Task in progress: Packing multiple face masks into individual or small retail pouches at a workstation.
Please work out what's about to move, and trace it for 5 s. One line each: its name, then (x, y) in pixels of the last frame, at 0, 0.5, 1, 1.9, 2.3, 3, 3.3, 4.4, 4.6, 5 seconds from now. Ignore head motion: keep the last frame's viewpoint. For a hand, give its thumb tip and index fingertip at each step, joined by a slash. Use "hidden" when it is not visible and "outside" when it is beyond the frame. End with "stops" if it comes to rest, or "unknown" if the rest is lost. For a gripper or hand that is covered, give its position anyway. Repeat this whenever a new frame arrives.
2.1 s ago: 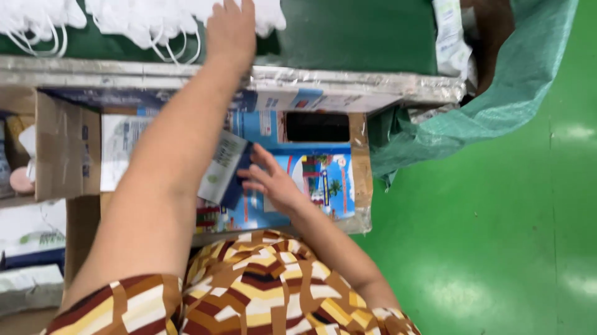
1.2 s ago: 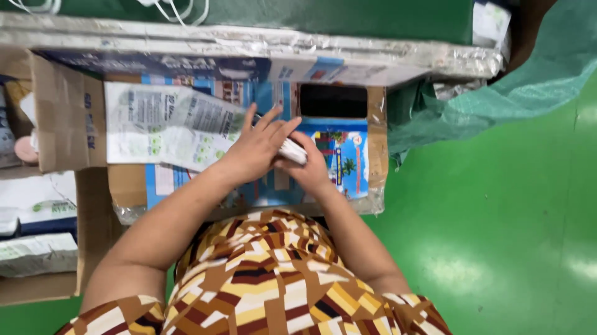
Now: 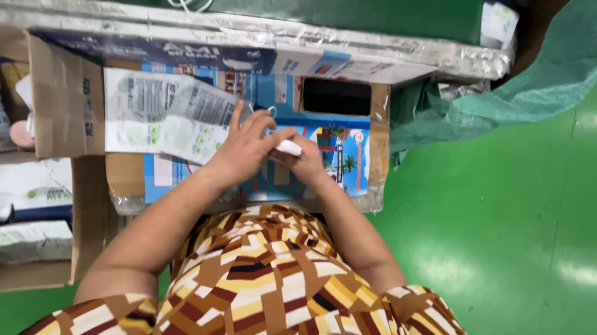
stack of white face masks: (285, 145) (322, 137) (270, 167) hidden hidden hidden hidden hidden hidden hidden
stack of white face masks: outside outside outside outside outside outside (294, 5) (279, 142) (277, 146) (380, 190)
white and navy mask pouch: (198, 121) (208, 127) (212, 122) (250, 177) (261, 183) outside stops
left hand: (272, 154)/(291, 130) (248, 150)/(246, 131) (254, 137)/(246, 135) (276, 147)/(270, 142) (279, 150)/(275, 144) (287, 3)/outside (271, 21)/(277, 7) (267, 161)/(283, 114) (258, 163)/(284, 130) (209, 132)/(200, 111)
right hand: (275, 159)/(280, 142) (331, 134)/(330, 135) (282, 166)/(284, 150) (277, 171)/(274, 166) (286, 155)/(286, 143) (330, 128)/(319, 120) (350, 121)/(347, 102) (270, 154)/(274, 135) (275, 155)/(272, 140) (321, 156)/(307, 153)

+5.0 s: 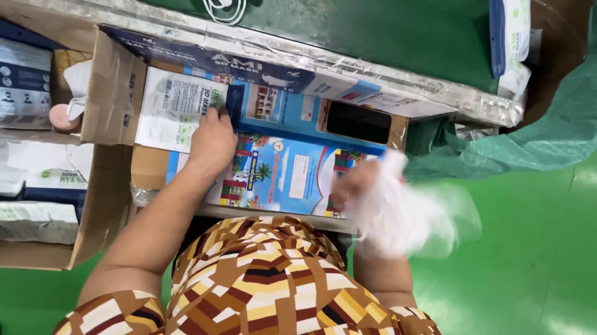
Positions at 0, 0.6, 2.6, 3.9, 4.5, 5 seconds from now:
stack of white face masks: (396, 209) (265, 157) hidden hidden hidden hidden
stack of white face masks: outside outside outside (294, 159) (294, 160) (319, 139)
white and navy mask pouch: (185, 112) (233, 111) (449, 39) hidden hidden hidden
white and navy mask pouch: hidden (214, 120) (214, 120) (214, 120) (214, 120) (190, 114)
left hand: (229, 134)/(223, 113) (257, 144)/(250, 140) outside (276, 175)/(295, 130) (268, 157)/(292, 131) (236, 127)/(228, 108)
right hand: (338, 170)/(324, 165) (277, 158)/(277, 143) (347, 144)/(340, 133) (286, 168)/(307, 132) (290, 171)/(289, 158) (315, 152)/(319, 141)

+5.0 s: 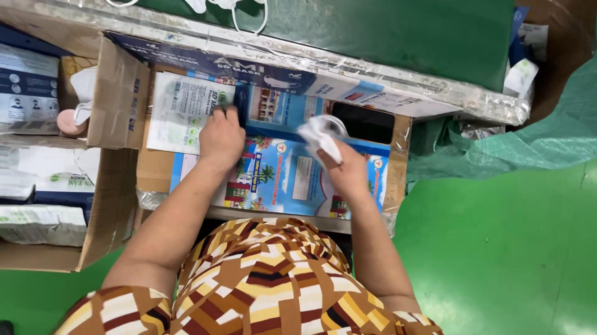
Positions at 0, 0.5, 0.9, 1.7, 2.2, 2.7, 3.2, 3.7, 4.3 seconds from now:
stack of white face masks: (321, 138) (281, 147) (289, 150) hidden hidden hidden hidden hidden hidden
stack of white face masks: (216, 5) (216, 5) (216, 5) (216, 5) (216, 5) outside (309, 109) (295, 153) (292, 163)
white and navy mask pouch: (191, 114) (238, 106) (261, 176) (274, 171) (290, 164) (523, 45) stops
left hand: (239, 126)/(231, 107) (261, 139)/(255, 138) (276, 131)/(272, 121) (284, 143)/(278, 139) (281, 143)/(277, 139) outside (279, 122)/(288, 104) (282, 157)/(299, 127) (284, 164)/(305, 143)
right hand: (317, 151)/(321, 140) (279, 147)/(281, 137) (280, 170)/(278, 163) (294, 158)/(293, 141) (299, 156)/(301, 152) (376, 132)/(364, 115) (343, 123)/(330, 103) (290, 164)/(306, 132) (288, 171)/(289, 156)

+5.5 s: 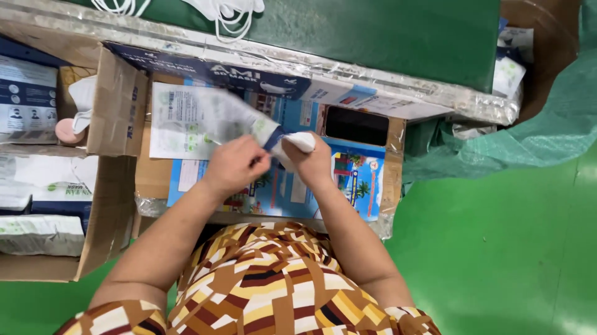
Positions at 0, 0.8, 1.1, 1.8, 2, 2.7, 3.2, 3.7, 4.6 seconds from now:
stack of white face masks: (227, 8) (227, 8) (227, 8) (227, 8) outside (310, 133) (294, 150) (333, 185) (271, 151)
white and navy mask pouch: (238, 123) (263, 186) (270, 171) (282, 136) (429, 42) hidden hidden hidden hidden
white and navy mask pouch: (175, 121) (175, 121) (175, 121) (175, 121) (175, 121) (175, 121) (175, 121) (192, 116) (213, 115)
left hand: (264, 150)/(257, 150) (276, 145)/(269, 145) (270, 141)/(267, 138) (258, 100)/(253, 89) (253, 22)/outside (280, 142)/(266, 91) (279, 161)/(294, 133) (236, 131)/(231, 113) (246, 136)/(238, 138)
right hand: (284, 147)/(287, 136) (287, 182)/(283, 178) (286, 162)/(289, 144) (312, 147)/(312, 146) (370, 126)/(361, 112) (320, 145)/(329, 123) (280, 172)/(303, 132) (329, 156)/(319, 152) (280, 150)/(283, 142)

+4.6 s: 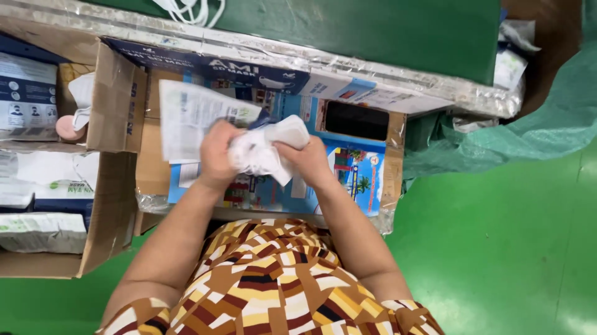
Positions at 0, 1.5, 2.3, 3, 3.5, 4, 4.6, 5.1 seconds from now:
stack of white face masks: (185, 6) (185, 6) (185, 6) (291, 70) (294, 156) (296, 161) (400, 196) (266, 177)
white and navy mask pouch: (207, 114) (268, 186) (297, 121) (449, 20) stops
white and navy mask pouch: hidden (219, 138) (219, 138) (219, 138) (219, 138) (219, 138) (200, 116) (203, 119)
left hand: (243, 134)/(236, 136) (281, 148)/(278, 146) (260, 98)/(257, 79) (250, 85)/(261, 68) (272, 163)/(280, 113) (276, 157)/(298, 128) (244, 135)/(238, 119) (242, 120)/(234, 122)
right hand: (278, 148)/(281, 140) (284, 179)/(278, 170) (341, 130)/(333, 129) (341, 121)/(337, 94) (291, 158)/(308, 129) (285, 165)/(294, 140) (337, 164)/(331, 161) (282, 175)/(282, 157)

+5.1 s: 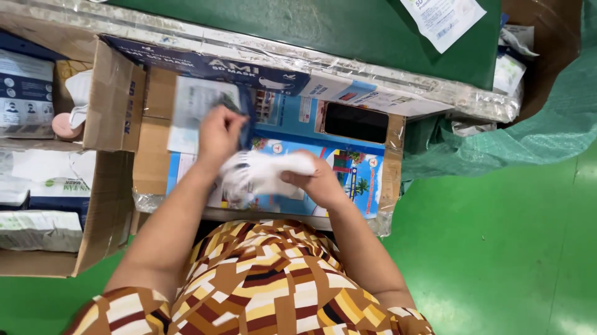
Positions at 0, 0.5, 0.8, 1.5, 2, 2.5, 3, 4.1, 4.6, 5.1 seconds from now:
stack of white face masks: (269, 173) (292, 148) (289, 155) hidden hidden hidden hidden hidden hidden hidden
white and navy mask pouch: (207, 114) (234, 131) (244, 178) (110, 267) (255, 160) hidden hidden (472, 19) stops
bundle of white and navy pouches: hidden hidden hidden outside outside outside outside (137, 206) (206, 176) (246, 167)
left hand: (243, 118)/(235, 120) (273, 147)/(268, 148) (272, 144)/(268, 138) (244, 179)/(241, 164) (84, 207)/(76, 203) (34, 205)/outside outside (148, 241)/(154, 201) (209, 207)/(218, 176) (229, 164)/(245, 158)
right hand: (283, 174)/(283, 155) (283, 159)/(282, 151) (281, 177)/(276, 163) (262, 178)/(257, 150) (325, 145)/(328, 142) (407, 89)/(401, 90) (355, 111)/(347, 115) (222, 247)/(186, 216) (242, 220)/(231, 199) (254, 178)/(256, 171)

